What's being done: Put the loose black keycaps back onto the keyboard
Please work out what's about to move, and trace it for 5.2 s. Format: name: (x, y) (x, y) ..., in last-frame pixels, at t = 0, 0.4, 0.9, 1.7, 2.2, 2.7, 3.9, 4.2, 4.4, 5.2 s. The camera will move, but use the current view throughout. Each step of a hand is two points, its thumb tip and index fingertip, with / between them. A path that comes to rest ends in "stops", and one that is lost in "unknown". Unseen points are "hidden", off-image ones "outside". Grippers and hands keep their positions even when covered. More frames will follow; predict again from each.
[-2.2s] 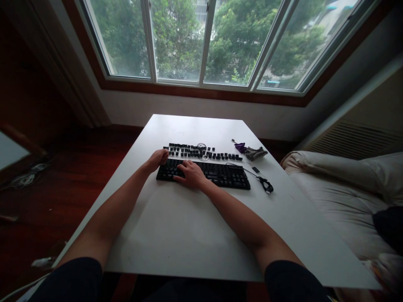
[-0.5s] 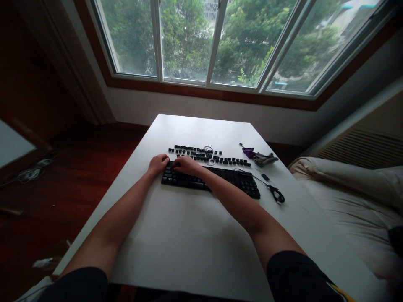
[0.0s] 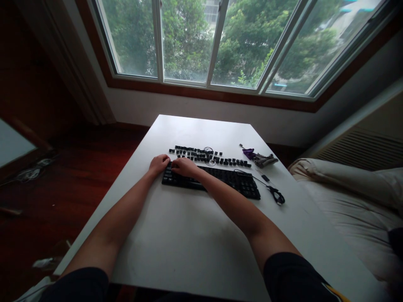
black keycap: hidden hidden hidden (178, 156) (176, 161) (174, 165) hidden hidden hidden hidden
left hand: (169, 160)/(170, 161) (155, 152)/(157, 153) (155, 152)/(157, 153) (160, 155)/(161, 156) (160, 155)/(161, 157) (161, 155)/(162, 157) stops
right hand: (173, 169)/(173, 168) (168, 155)/(170, 156) (167, 156)/(169, 157) (179, 159)/(178, 155) (176, 163)/(176, 162) (175, 170)/(177, 168) (169, 161)/(171, 160) (171, 160)/(171, 160) (172, 160)/(171, 160) (185, 159)/(186, 154)

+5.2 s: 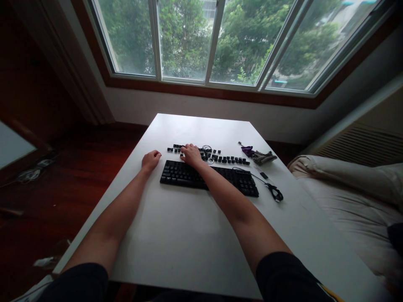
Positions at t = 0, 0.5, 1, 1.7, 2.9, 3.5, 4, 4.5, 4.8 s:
black keycap: (182, 155) (182, 155) (181, 164) (178, 161) hidden hidden hidden hidden hidden
black keycap: hidden hidden hidden hidden hidden (187, 156) (183, 164) stops
left hand: (160, 155)/(161, 156) (160, 155)/(160, 156) (160, 155)/(161, 156) (160, 155)/(161, 156) (166, 157)/(166, 158) (170, 161)/(172, 161) stops
right hand: (182, 157)/(182, 153) (182, 157)/(182, 155) (181, 168)/(181, 166) (177, 159)/(181, 162) (184, 154)/(184, 153) (187, 158)/(186, 156) (184, 168)/(183, 167) stops

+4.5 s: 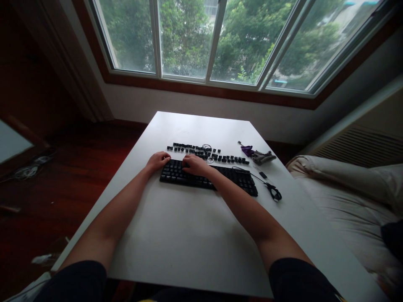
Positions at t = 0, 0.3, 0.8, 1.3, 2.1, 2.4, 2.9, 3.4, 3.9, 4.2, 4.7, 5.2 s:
black keycap: hidden hidden hidden hidden (191, 156) (191, 156) (191, 156) (192, 163) stops
left hand: (170, 158)/(171, 159) (170, 158)/(171, 159) (170, 158)/(171, 159) (171, 159)/(173, 159) (170, 159)/(171, 159) (170, 158)/(171, 159) (170, 158)/(171, 159) (171, 157)/(172, 159) (171, 157)/(172, 160) (171, 157)/(173, 160) (176, 159)/(177, 158) (180, 183)/(186, 162)
right hand: (184, 169)/(184, 167) (184, 169)/(184, 168) (182, 164)/(183, 164) (178, 158)/(180, 160) (192, 155)/(192, 153) (192, 157)/(192, 153) (192, 157)/(190, 155) (194, 167)/(192, 165) (192, 169)/(191, 168) stops

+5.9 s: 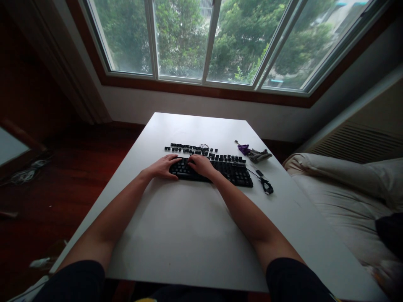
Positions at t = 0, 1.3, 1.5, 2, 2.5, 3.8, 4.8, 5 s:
black keycap: hidden hidden hidden hidden hidden (192, 152) (191, 160) (190, 161)
left hand: (176, 180)/(182, 160) (167, 154)/(172, 157) (169, 155)/(172, 158) (172, 160)/(172, 159) stops
right hand: (189, 164)/(188, 163) (186, 166)/(185, 164) (186, 157)/(186, 159) (181, 156)/(183, 158) (181, 155)/(183, 157) (192, 154)/(190, 152) (191, 163)/(190, 163) (191, 164)/(190, 163)

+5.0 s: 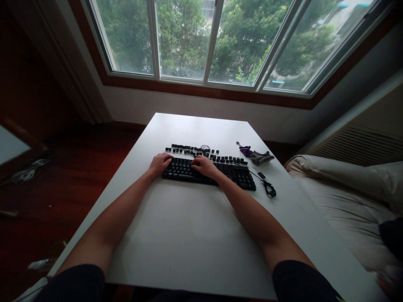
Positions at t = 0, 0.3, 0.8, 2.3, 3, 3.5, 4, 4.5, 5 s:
right hand: (192, 166)/(192, 165) (192, 167)/(191, 165) (189, 159)/(191, 160) (196, 157)/(196, 155) (197, 168)/(196, 167) (193, 158)/(194, 161) (191, 157)/(191, 159) (190, 159)/(190, 159) (202, 153)/(200, 154)

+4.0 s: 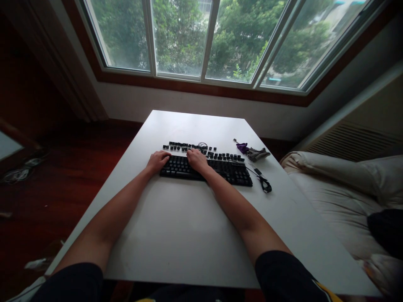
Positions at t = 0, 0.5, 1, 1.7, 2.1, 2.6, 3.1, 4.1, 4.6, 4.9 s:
black keycap: hidden hidden hidden (197, 152) (197, 160) (195, 161) (195, 160) hidden hidden hidden
right hand: (187, 155)/(187, 156) (186, 156)/(187, 157) (198, 150)/(197, 151) (197, 155)/(197, 153) (199, 165)/(198, 164) (200, 166)/(199, 166) (196, 164)/(197, 165) (193, 155)/(195, 158) (200, 151)/(199, 152) (202, 156)/(200, 153)

